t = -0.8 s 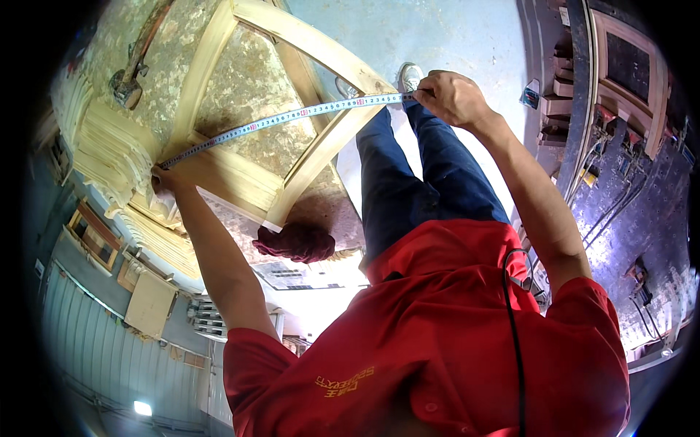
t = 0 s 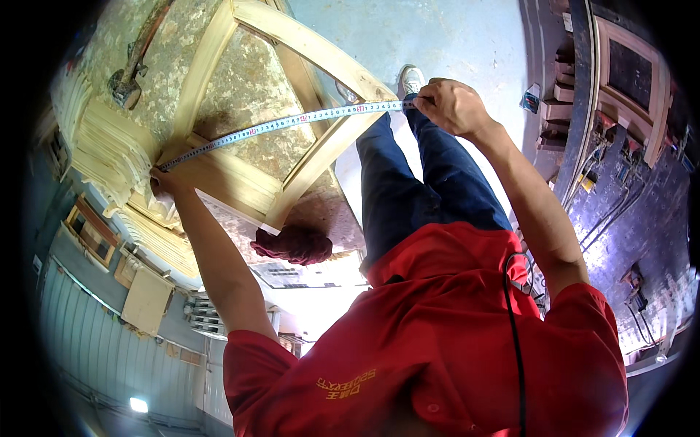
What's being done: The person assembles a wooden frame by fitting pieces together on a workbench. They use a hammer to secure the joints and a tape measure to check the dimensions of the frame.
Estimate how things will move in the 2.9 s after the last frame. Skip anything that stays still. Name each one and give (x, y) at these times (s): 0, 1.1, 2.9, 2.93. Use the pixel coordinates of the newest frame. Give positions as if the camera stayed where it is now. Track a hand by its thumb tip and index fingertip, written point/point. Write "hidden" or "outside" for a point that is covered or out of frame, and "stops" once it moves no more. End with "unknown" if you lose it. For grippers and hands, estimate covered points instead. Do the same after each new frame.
tape measure: (293, 120) (298, 135) (275, 89) (275, 88)
left hand: (152, 168)/(158, 166) (290, 227)/(293, 220) (299, 247)/(302, 241) (299, 247)/(302, 241)
right hand: (422, 100)/(426, 99) outside outside outside

